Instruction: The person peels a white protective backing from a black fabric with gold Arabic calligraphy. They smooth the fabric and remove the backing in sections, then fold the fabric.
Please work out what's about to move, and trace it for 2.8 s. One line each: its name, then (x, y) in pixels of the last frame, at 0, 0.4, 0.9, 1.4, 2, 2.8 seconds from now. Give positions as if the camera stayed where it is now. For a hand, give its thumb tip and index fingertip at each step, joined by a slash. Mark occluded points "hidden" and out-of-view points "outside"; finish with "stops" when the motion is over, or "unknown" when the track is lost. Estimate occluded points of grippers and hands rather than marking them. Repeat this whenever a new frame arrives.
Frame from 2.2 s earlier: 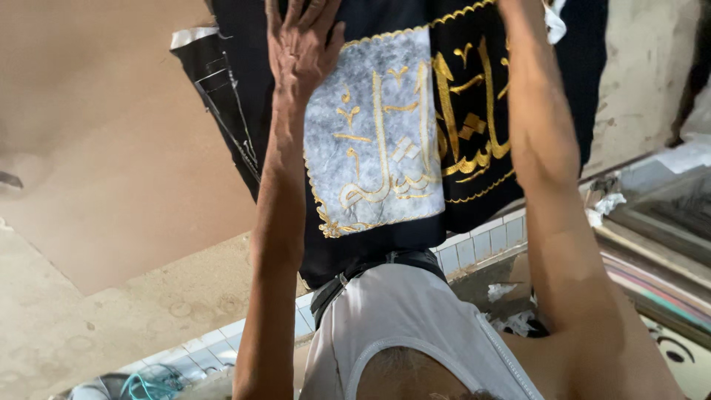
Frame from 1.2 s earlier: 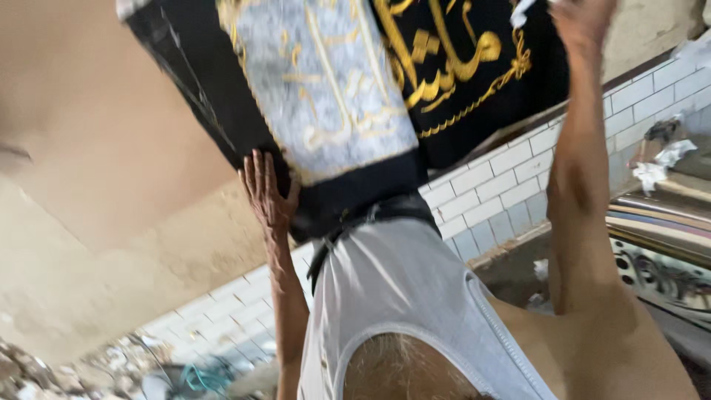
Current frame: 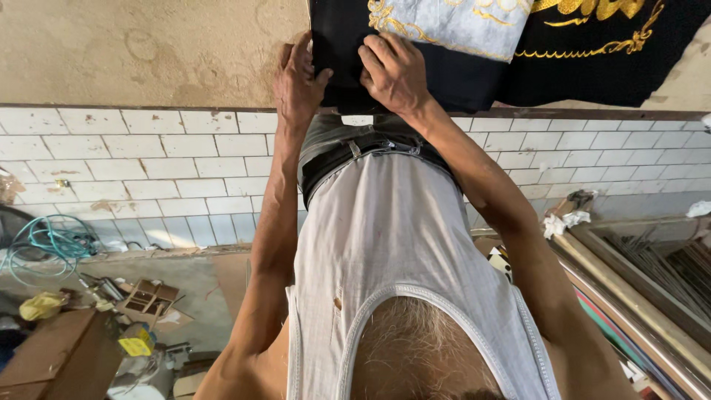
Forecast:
black fabric panel with gold calligraphy: (428, 39) (445, 29) (586, 67) (581, 35) stops
large white backing piece: hidden (337, 3) (337, 3) (337, 3) outside outside
left hand: (330, 74)/(307, 30) (326, 63)/(308, 31) (315, 59)/(297, 21) (307, 45)/(279, 9) (342, 18)/outside outside
right hand: (368, 63)/(362, 49) (413, 23)/(413, 28) (657, 106)/(654, 107) (367, 59)/(370, 28) (344, 39)/(350, 19) outside

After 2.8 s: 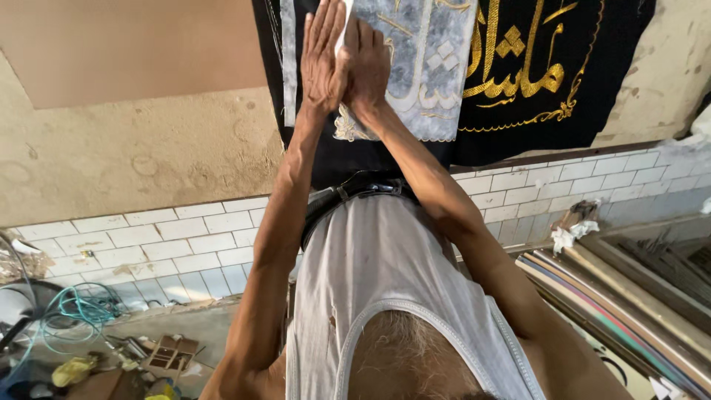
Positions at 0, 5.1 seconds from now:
large white backing piece: (345, 22) outside
right hand: (334, 46)/(348, 13) outside

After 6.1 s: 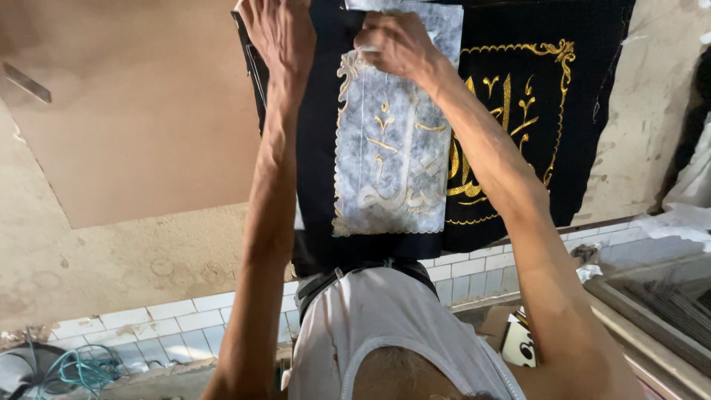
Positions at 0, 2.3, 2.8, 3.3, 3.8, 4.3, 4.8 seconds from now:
large white backing piece: (405, 17) (601, 165) hidden hidden hidden hidden hidden
short white backing strip: hidden (380, 3) (380, 3) (470, 22) (548, 38) (582, 89) (582, 89)
thin white backing strip: hidden (443, 11) (443, 11) (443, 11) (443, 11) (434, 12) (427, 12)
left hand: outside (380, 43)/outside (364, 26)/outside (368, 30)/outside (365, 34)/outside (401, 45)/(398, 7) (405, 43)/(399, 4)
right hand: (365, 47)/(365, 41) (608, 167)/(633, 171) (558, 138)/(567, 129) unknown

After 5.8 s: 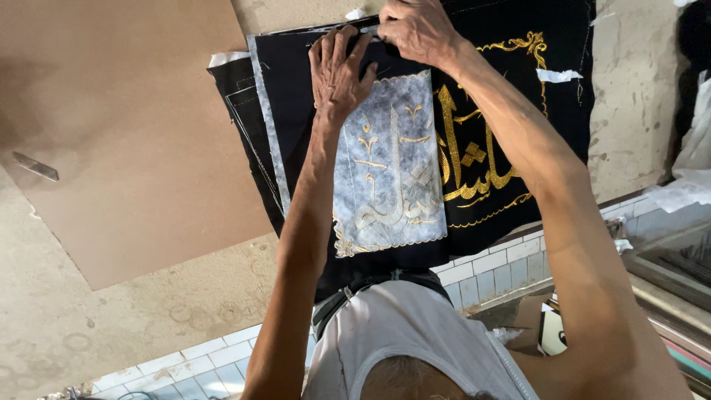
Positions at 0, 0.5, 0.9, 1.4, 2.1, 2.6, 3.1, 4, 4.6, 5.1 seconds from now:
thin white backing strip: (374, 33) (377, 35) (373, 34) (383, 33) (396, 33) (406, 32) (376, 32) (398, 33) (413, 33) (541, 102)
left hand: (375, 64)/(367, 30) (376, 60)/(366, 28) (379, 61)/(364, 24) (377, 56)/(364, 27) (372, 36)/(367, 29) (372, 39)/(366, 33) (378, 49)/(385, 33) (379, 51)/(384, 37) (376, 54)/(382, 37) (366, 61)/(369, 35)
right hand: (380, 23)/(388, 34) (384, 39)/(378, 29) (382, 33)/(381, 32) (399, 29)/(400, 33) (375, 32)/(375, 33) unknown

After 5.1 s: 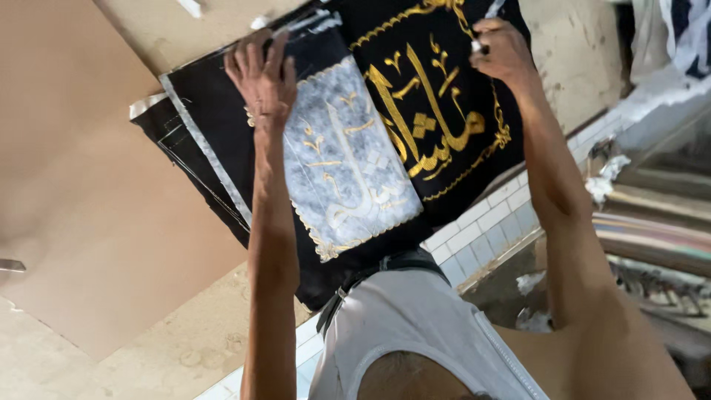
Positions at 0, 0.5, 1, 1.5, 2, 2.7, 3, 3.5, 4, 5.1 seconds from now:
black fabric panel with gold calligraphy: (331, 161) (331, 161) (349, 199) (357, 196) (479, 115) (461, 102) stops
large white backing piece: hidden hidden hidden hidden (288, 220) (288, 220) (288, 202) (270, 176) (258, 152) (260, 56)
thin white backing strip: (478, 47) (562, 185) hidden hidden hidden hidden hidden hidden hidden hidden
left hand: (290, 59)/(283, 32) (317, 258)/(286, 233) (316, 274)/(282, 253) (307, 269)/(285, 253) (312, 264)/(284, 250) (296, 238)/(296, 237) (312, 232)/(285, 217) (299, 202)/(265, 177) (263, 158)/(232, 129) (244, 77)/(216, 53)
right hand: (463, 44)/(471, 38) (551, 190)/(569, 173) (357, 259)/(346, 243) (333, 260)/(332, 255) (528, 129)/(528, 131) (329, 245)/(327, 215) (304, 204)/(307, 202) (285, 193)/(283, 185) (265, 158)/(259, 131) (261, 42)/(259, 17)

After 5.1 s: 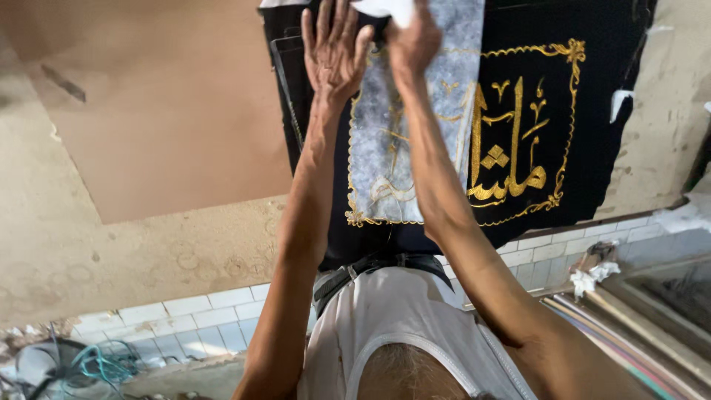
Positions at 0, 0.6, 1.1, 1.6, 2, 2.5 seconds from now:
black fabric panel with gold calligraphy: (389, 133) (389, 133) (389, 133) (389, 133) (389, 133) (400, 177)
large white backing piece: (391, 11) (546, 35) (640, 53) outside hidden hidden
left hand: (370, 23)/outside (372, 28)/outside (374, 42)/(350, 4) (373, 64)/(351, 19) (351, 214)/(326, 180) (327, 236)/(303, 206)
right hand: outside (560, 27)/outside unknown

